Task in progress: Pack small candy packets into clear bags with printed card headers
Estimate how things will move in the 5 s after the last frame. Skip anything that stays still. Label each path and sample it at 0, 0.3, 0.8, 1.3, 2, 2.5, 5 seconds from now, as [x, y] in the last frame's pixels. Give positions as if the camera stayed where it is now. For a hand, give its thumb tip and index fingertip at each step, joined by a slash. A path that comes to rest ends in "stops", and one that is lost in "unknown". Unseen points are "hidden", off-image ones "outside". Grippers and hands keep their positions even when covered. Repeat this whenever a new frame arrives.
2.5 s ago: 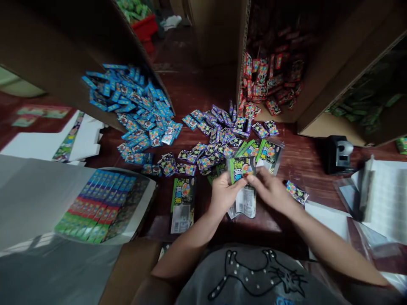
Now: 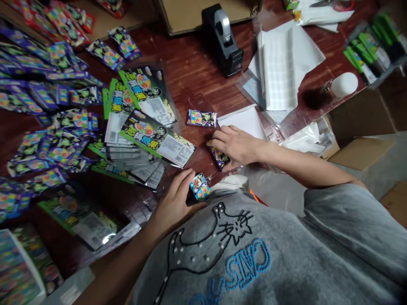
clear bag with green printed card: [158, 140] [158, 140] [158, 140] [100, 154] [169, 183] [174, 178] [172, 168]
blue candy packet: [200, 187] [202, 185] [202, 182] [201, 180] [194, 173] hidden hidden
purple candy packet: [219, 156] [211, 168] hidden hidden [204, 171] [200, 166] hidden
left hand: [205, 198]/[196, 171] [208, 194]/[198, 169] [183, 182]/[186, 151] [143, 170]/[132, 133] [184, 190]/[169, 167] [186, 187]/[174, 163] unknown
right hand: [220, 171]/[207, 146] [208, 156]/[224, 151] [229, 177]/[205, 175] [211, 191]/[188, 169] [198, 189]/[179, 161] [207, 177]/[186, 152] [192, 108]/[201, 74]

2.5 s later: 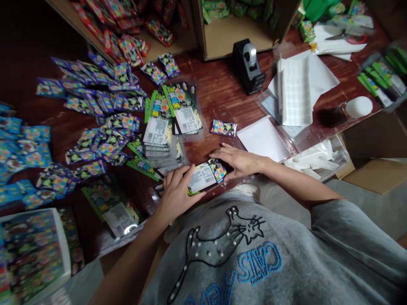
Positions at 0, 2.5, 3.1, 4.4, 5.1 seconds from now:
clear bag with green printed card: [193, 180] [191, 171] [191, 171] [187, 171] [190, 178]
red candy packet: hidden hidden [221, 124] [231, 156] [219, 166]
red candy packet: hidden hidden [205, 128] [186, 137] [186, 137]
green candy packet: hidden [222, 121] [244, 155] [243, 157] [232, 161]
green candy packet: hidden [220, 106] [231, 112] stops
right hand: [223, 182]/[208, 157] [219, 120]/[228, 92] [245, 146]/[238, 140] [235, 168]/[227, 139] [229, 176]/[210, 149]

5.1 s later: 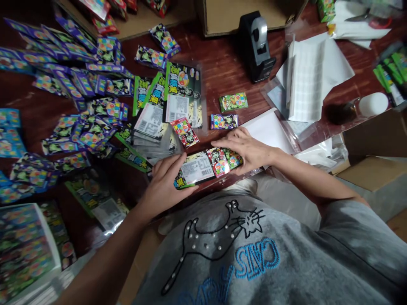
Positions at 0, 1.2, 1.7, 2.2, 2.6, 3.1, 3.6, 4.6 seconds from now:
clear bag with green printed card: [186, 172] [191, 160] [197, 169] [192, 164] [192, 162] [208, 158] [218, 126] [218, 126]
white sticker label sheet: [268, 131] [268, 131] [268, 131] [268, 131] [268, 131] [268, 131] [263, 125] [257, 136]
left hand: [193, 182]/[187, 153] [205, 171]/[184, 142] [195, 161]/[178, 137] [173, 145]/[175, 134] [180, 137]/[181, 138] [202, 139]/[200, 138] [252, 134]/[253, 113] [243, 110]/[236, 114]
right hand: [229, 173]/[210, 144] [223, 169]/[201, 137] [202, 147]/[196, 137] [198, 142]/[193, 133] [190, 136]/[197, 136] [251, 113]/[242, 109] [268, 115]/[265, 109] [298, 99]/[279, 122]

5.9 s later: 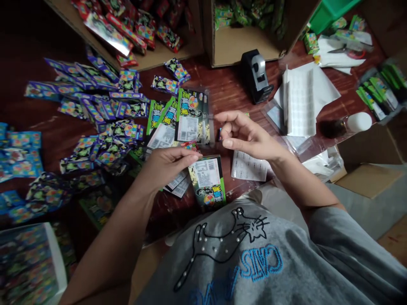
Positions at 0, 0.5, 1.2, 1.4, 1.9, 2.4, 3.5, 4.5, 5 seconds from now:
clear bag with green printed card: [208, 181] [199, 184] [170, 161] [185, 168] [193, 206] [184, 212] [167, 221] [87, 247] [70, 257]
left hand: [199, 158]/[198, 157] [196, 164]/[196, 161] [149, 166]/[124, 147] [173, 191]/[158, 178] [189, 193]/[178, 176] [172, 183]/[172, 180] [173, 194]/[170, 187] [106, 239]/[48, 240] [143, 187]/[130, 177]
right hand: [224, 145]/[215, 120] [201, 160]/[182, 135] [220, 163]/[236, 119] [214, 159]/[234, 122] [204, 178]/[200, 144] [190, 184]/[186, 144] [186, 198]/[163, 171] [94, 199]/[92, 198] [167, 161]/[166, 145]

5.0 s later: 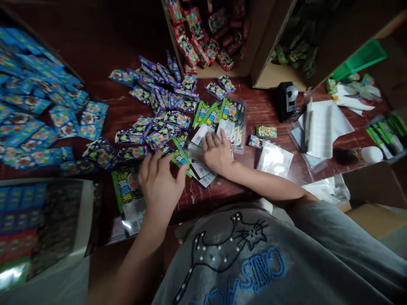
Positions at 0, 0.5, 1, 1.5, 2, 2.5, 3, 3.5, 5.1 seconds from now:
clear bag with green printed card: [189, 159] [195, 154] [193, 184] [198, 203] [195, 174] [207, 180] [201, 176] stops
red candy packet: [230, 152] [230, 152] [230, 152] [230, 152] [230, 152] [230, 152] [230, 152] [230, 152] [256, 152]
green candy packet: [266, 131] [266, 131] [266, 131] [266, 131] [266, 131] [266, 131] [266, 131] [266, 131] [280, 117]
blue candy packet: [93, 119] [93, 119] [93, 119] [93, 119] [93, 119] [93, 119] [87, 106] [236, 177] [254, 181]
purple candy packet: hidden hidden hidden hidden hidden hidden [175, 103] [258, 168] [265, 181]
left hand: [187, 165]/[176, 155] [201, 143]/[194, 135] [199, 181]/[194, 174] [205, 198]/[200, 188] [203, 178]/[198, 176] [146, 151]/[128, 132] [105, 113]/[73, 98] [237, 173]/[230, 165] [261, 159]/[254, 145]
right hand: [202, 151]/[204, 138] [204, 202]/[194, 183] [200, 165]/[191, 158] [204, 191]/[205, 185] [203, 180]/[209, 169] [204, 167]/[211, 161] [182, 128]/[176, 108] [253, 173]/[245, 152] [278, 125]/[275, 113]

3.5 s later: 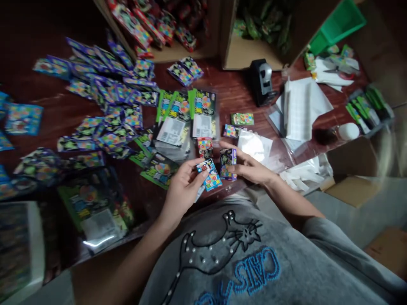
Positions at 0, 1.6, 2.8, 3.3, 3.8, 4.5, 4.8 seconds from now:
clear bag with green printed card: [162, 174] [162, 174] [183, 192] [186, 193] [191, 189] [194, 188] [191, 184]
red candy packet: [205, 147] [227, 145] [253, 162] stops
green candy packet: [242, 119] [251, 101] [267, 162] stops
blue candy packet: [209, 175] [229, 177] [227, 177] [224, 172] [223, 182] hidden hidden
purple candy packet: [228, 164] [242, 175] hidden [235, 175] [232, 172] [228, 168] [229, 170]
left hand: [208, 171]/[203, 161] [234, 152]/[226, 137] [191, 200]/[195, 176] [198, 200]/[193, 174] [200, 196]/[199, 171] [204, 195]/[202, 170] [203, 190]/[198, 165]
right hand: [225, 169]/[217, 146] [251, 112]/[247, 98] [226, 191]/[218, 170] [223, 187]/[217, 163] [221, 192]/[210, 168] [228, 183]/[219, 152] [227, 185]/[221, 156]

